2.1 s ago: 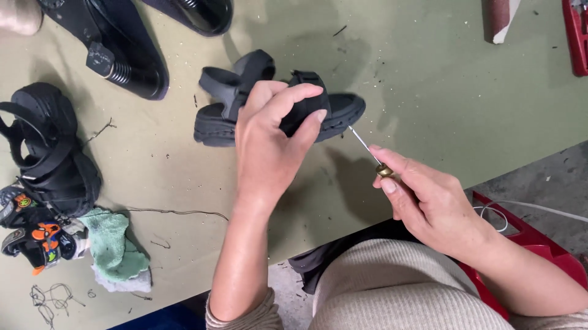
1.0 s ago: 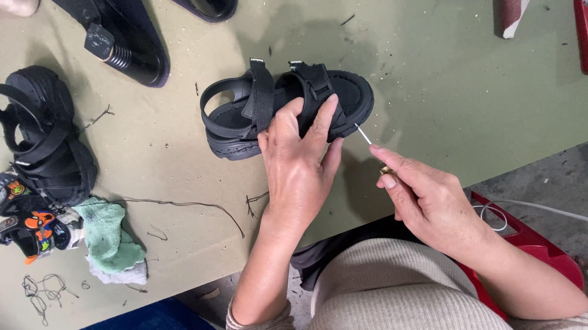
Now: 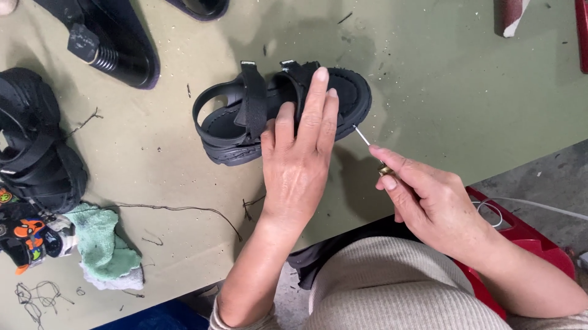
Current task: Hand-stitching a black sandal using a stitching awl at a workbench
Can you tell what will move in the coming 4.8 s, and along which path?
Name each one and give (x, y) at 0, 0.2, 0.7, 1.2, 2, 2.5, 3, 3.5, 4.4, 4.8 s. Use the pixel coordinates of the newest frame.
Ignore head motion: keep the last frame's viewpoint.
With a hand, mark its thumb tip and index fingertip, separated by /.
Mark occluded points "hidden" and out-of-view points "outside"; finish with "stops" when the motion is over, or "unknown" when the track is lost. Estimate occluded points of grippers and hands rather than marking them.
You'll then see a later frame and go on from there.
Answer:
stitching awl with brass collar: (384, 170) (384, 169) (386, 172) (388, 171) (383, 162) (384, 152) (386, 133) (384, 130) (381, 116) (379, 122)
left hand: (306, 116)/(329, 91) (313, 116)/(329, 97) (303, 117)/(334, 88) (301, 121)/(335, 86) (297, 109)/(335, 78) (305, 116)/(325, 71) (314, 117)/(324, 67) (329, 96)/(323, 69) (326, 95)/(327, 70) (329, 98)/(328, 78)
right hand: (388, 183)/(373, 152) (389, 183)/(374, 150) (390, 185)/(375, 152) (392, 184)/(376, 150) (383, 174)/(376, 141) (382, 163)/(375, 137) (384, 145)/(383, 117) (386, 133)/(365, 113) (376, 124)/(372, 96) (378, 127)/(360, 113)

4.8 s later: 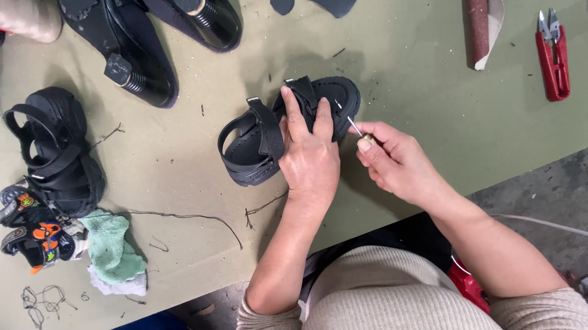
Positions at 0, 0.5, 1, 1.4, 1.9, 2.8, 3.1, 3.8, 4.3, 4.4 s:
black strap sandal: (288, 129) (289, 134) (292, 141) (282, 159) (270, 170) stops
stitching awl with brass collar: (366, 139) (364, 152) (360, 166) (344, 196) (336, 207) (337, 201) (335, 202) (334, 205) stops
black stitching thread: (269, 203) (269, 203) (269, 203) (276, 199) (285, 194) (309, 194) (308, 198) hidden hidden hidden
left hand: (322, 118)/(321, 101) (326, 127)/(325, 110) (325, 145)/(335, 122) (317, 188)/(305, 177) (311, 185)/(310, 182) (302, 207)/(305, 193) (294, 209)/(306, 206) (302, 168)/(301, 173) (280, 180)/(296, 179) (283, 183)/(299, 180)
right hand: (364, 143)/(349, 132) (357, 154)/(358, 142) (360, 168)/(345, 158) (341, 203)/(329, 191) (334, 213)/(326, 191) (337, 210)/(328, 187) (335, 210)/(326, 188) (334, 218)/(330, 192) stops

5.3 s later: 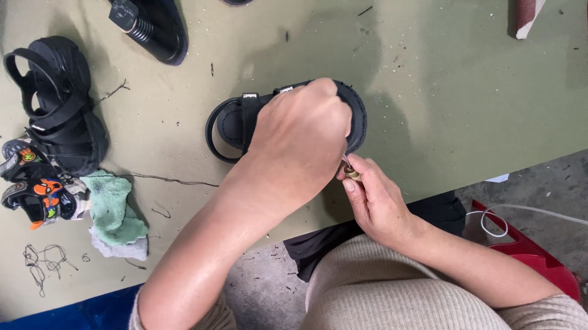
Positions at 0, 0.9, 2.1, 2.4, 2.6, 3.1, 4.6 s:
black strap sandal: (286, 121) (286, 121) (307, 94) (308, 95) (307, 94) (308, 90) (299, 100)
stitching awl with brass collar: (351, 171) (351, 169) (370, 145) (371, 146) (372, 146) (372, 146) (374, 158)
left hand: (325, 152)/(323, 153) (309, 118)/(316, 121) (345, 130)/(354, 96) (348, 126)/(353, 98) (349, 127)/(352, 99) (350, 121)/(350, 90) (350, 124)/(348, 97)
right hand: (350, 184)/(345, 158) (349, 179)/(342, 156) (370, 144)/(362, 110) (373, 142)/(367, 106) (378, 142)/(368, 105) (381, 137)/(367, 102) (380, 156)/(386, 110)

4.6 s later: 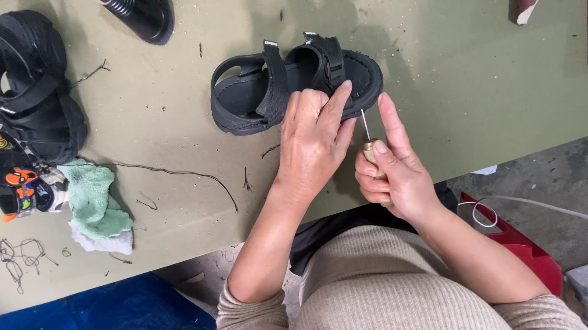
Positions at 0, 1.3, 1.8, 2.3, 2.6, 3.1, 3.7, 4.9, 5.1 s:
black strap sandal: (296, 85) (294, 67) (296, 70) (295, 70) (298, 72) (300, 75) (310, 74) (289, 91) (289, 91)
stitching awl with brass collar: (371, 148) (378, 128) (383, 114) (382, 107) (381, 106) (380, 113) (377, 124) (369, 130) (370, 129)
black stitching thread: (271, 149) (270, 143) (272, 136) (272, 136) (272, 136) (272, 136) hidden hidden hidden
left hand: (347, 112)/(346, 83) (322, 67)/(350, 30) (333, 70)/(337, 46) (338, 69)/(340, 55) (338, 71)/(342, 57) (341, 74)/(347, 56) (344, 63)/(362, 51) (340, 55)/(355, 55) (341, 52)/(358, 71)
right hand: (378, 146)/(385, 98) (381, 135)/(358, 107) (379, 124)/(385, 94) (388, 113)/(364, 102) (375, 120)/(373, 95) (385, 119)/(363, 109) (378, 131)/(359, 116) (368, 138)/(361, 117) (368, 137)/(360, 117)

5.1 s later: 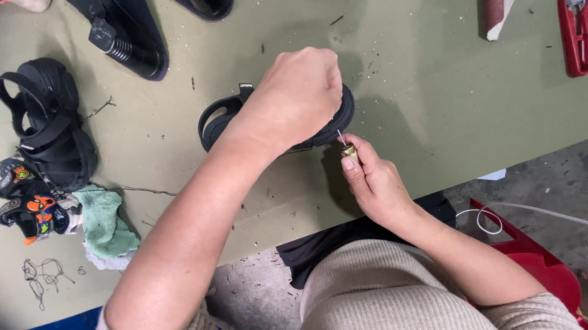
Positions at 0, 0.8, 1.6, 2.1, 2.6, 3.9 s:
left hand: (308, 89)/(325, 104) (309, 103)/(327, 97) (312, 103)/(330, 103) (314, 86)/(332, 87) (311, 80)/(330, 76) (296, 92)/(301, 107)

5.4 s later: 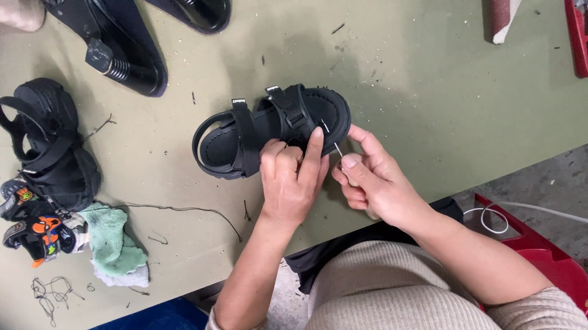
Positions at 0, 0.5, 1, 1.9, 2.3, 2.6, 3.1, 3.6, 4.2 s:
black strap sandal: (272, 131) (268, 130) (276, 131) (279, 133) (283, 132) (282, 130) (285, 126) (284, 117) (286, 116)
stitching awl with brass collar: (347, 163) (343, 166) (353, 163) (353, 176) (357, 174) (358, 170) (362, 163) (366, 147) (369, 147)
left hand: (323, 155)/(319, 133) (315, 150)/(314, 135) (322, 150)/(320, 135) (323, 149)/(321, 138) (324, 149)/(325, 137) (327, 147)/(326, 134) (335, 144)/(329, 122) (326, 125)/(329, 99) (325, 129)/(332, 108)
right hand: (348, 159)/(337, 128) (347, 162)/(336, 129) (346, 170)/(356, 128) (361, 177)/(364, 130) (350, 177)/(363, 135) (358, 177)/(376, 134) (360, 170)/(371, 118) (368, 154)/(353, 131) (375, 151)/(351, 142)

